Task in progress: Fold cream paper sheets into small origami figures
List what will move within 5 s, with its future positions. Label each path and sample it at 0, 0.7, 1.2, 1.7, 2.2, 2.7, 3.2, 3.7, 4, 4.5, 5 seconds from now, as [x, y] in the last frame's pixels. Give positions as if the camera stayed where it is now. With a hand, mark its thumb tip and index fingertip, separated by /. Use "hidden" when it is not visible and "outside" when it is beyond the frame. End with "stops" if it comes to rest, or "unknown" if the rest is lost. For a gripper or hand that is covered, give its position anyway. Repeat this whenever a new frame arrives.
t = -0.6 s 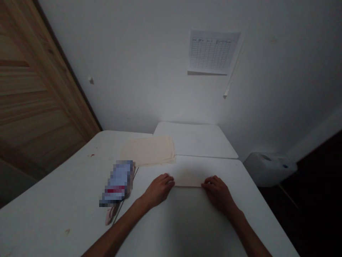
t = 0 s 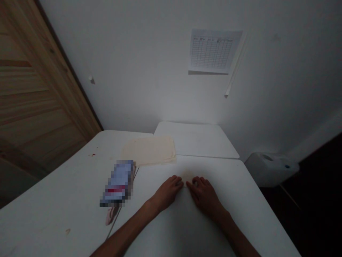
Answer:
small folded cream paper: [186, 179] [185, 180] [179, 181] [180, 180] [181, 180] [179, 181] [184, 180] [184, 181] [185, 181] [178, 182] [178, 182]
left hand: [176, 188]/[183, 186] [176, 183]/[178, 186] [174, 184]/[175, 178] [175, 184]/[175, 186] [174, 187]/[176, 191] [172, 195]/[176, 196] [169, 200]/[175, 195] [170, 201]/[174, 197] [169, 201]/[173, 197] [169, 201]/[174, 197] [169, 202]/[177, 191]
right hand: [193, 190]/[187, 183] [194, 181]/[196, 185] [188, 184]/[179, 178] [187, 185]/[178, 180] [187, 184]/[178, 182] [180, 185]/[179, 184] [181, 187]/[174, 184] [181, 187]/[176, 183] [179, 184]/[177, 184] [178, 185]/[177, 182] [178, 186]/[176, 182]

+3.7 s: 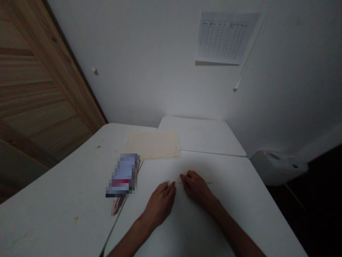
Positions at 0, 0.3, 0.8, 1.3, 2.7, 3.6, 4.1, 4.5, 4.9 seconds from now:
small folded cream paper: [188, 176] [188, 176] [182, 177] [182, 177] [193, 176] [198, 178] [199, 179] stops
left hand: [173, 195]/[177, 192] [172, 196]/[177, 191] [173, 196]/[177, 191] [173, 197]/[181, 186] [179, 168]/[183, 166] [195, 179]/[195, 176] [195, 178]/[196, 179] [196, 179]/[199, 178] [195, 180]/[199, 180]
right hand: [184, 182]/[180, 178] [183, 179]/[181, 179] [182, 180]/[180, 177] [181, 181]/[180, 177] [208, 179]/[208, 172] [204, 179]/[202, 173] [205, 179]/[203, 169] [205, 180]/[201, 178] [206, 183]/[200, 181]

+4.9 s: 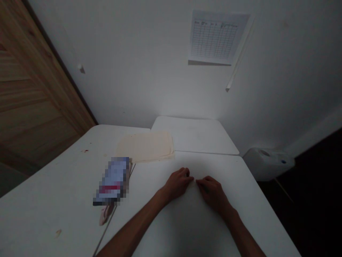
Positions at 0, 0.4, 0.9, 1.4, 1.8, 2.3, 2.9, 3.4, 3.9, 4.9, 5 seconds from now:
small folded cream paper: [193, 182] [194, 182] [194, 183] [195, 183] [196, 182] [196, 182] [196, 182] [191, 181] [186, 181] [182, 173] [182, 172]
left hand: [190, 181]/[194, 181] [190, 181]/[194, 181] [190, 182]/[193, 181] [190, 181]/[192, 181] [190, 184]/[196, 183] [190, 184]/[197, 185] [191, 185]/[195, 186] [186, 181]/[188, 178] [176, 192]/[173, 192] [170, 181]/[174, 178] [171, 179]/[174, 175]
right hand: [200, 184]/[195, 182] [199, 181]/[195, 179] [201, 185]/[195, 180] [207, 189]/[201, 184] [208, 189]/[202, 185] [207, 189]/[200, 184] [205, 189]/[200, 183] [202, 184]/[202, 185] [201, 185]/[201, 186] [193, 181]/[192, 177] [193, 179]/[191, 176]

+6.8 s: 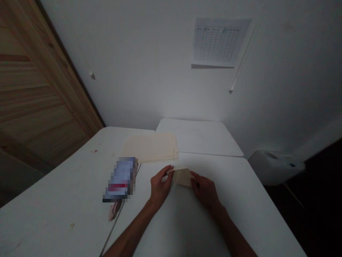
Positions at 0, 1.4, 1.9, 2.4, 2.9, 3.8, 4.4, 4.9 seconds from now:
small folded cream paper: [183, 177] [187, 181] [187, 182] [188, 181] [191, 183] [186, 190] [186, 196] [188, 187]
left hand: [172, 172]/[172, 167] [177, 176]/[181, 175] [175, 179]/[182, 177] [175, 184]/[185, 184] [175, 187]/[185, 187] [181, 174]/[182, 177] [185, 177]/[185, 182] [183, 176]/[185, 175]
right hand: [193, 180]/[190, 172] [197, 176]/[195, 174] [200, 181]/[194, 177] [201, 184]/[194, 180] [197, 178]/[196, 173] [194, 179]/[194, 174] [190, 182]/[189, 178] [194, 177]/[193, 174]

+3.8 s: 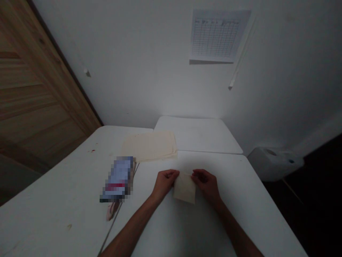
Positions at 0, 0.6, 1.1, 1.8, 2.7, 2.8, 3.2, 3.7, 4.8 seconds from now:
left hand: [180, 172]/[181, 175] [184, 175]/[183, 180] [182, 174]/[184, 173] [184, 180]/[186, 176] [188, 185]/[191, 181] [188, 186]/[191, 181] [189, 190]/[191, 181] [190, 206]/[189, 188] [184, 200]/[186, 183]
right hand: [192, 177]/[193, 172] [189, 180]/[188, 176] [193, 175]/[192, 172] [193, 177]/[187, 172] [197, 180]/[192, 178] [197, 181]/[193, 179] [201, 186]/[196, 183] [203, 188]/[197, 184] [195, 181]/[186, 176]

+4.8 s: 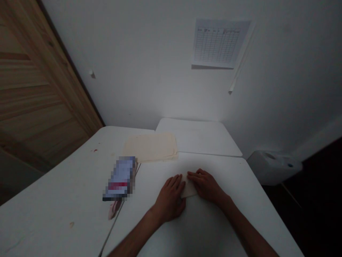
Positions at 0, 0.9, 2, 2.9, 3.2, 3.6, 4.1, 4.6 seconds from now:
left hand: [184, 201]/[187, 184] [185, 195]/[188, 184] [185, 189]/[188, 183] [186, 187]/[192, 184] [187, 187]/[194, 180] [193, 188]/[195, 179] [196, 195]/[196, 177] [196, 195]/[196, 177]
right hand: [195, 183]/[187, 177] [195, 184]/[184, 178] [192, 181]/[185, 176] [196, 179]/[191, 174] [199, 183]/[194, 180] [202, 184]/[198, 182] [200, 184]/[195, 182] [202, 189]/[197, 186]

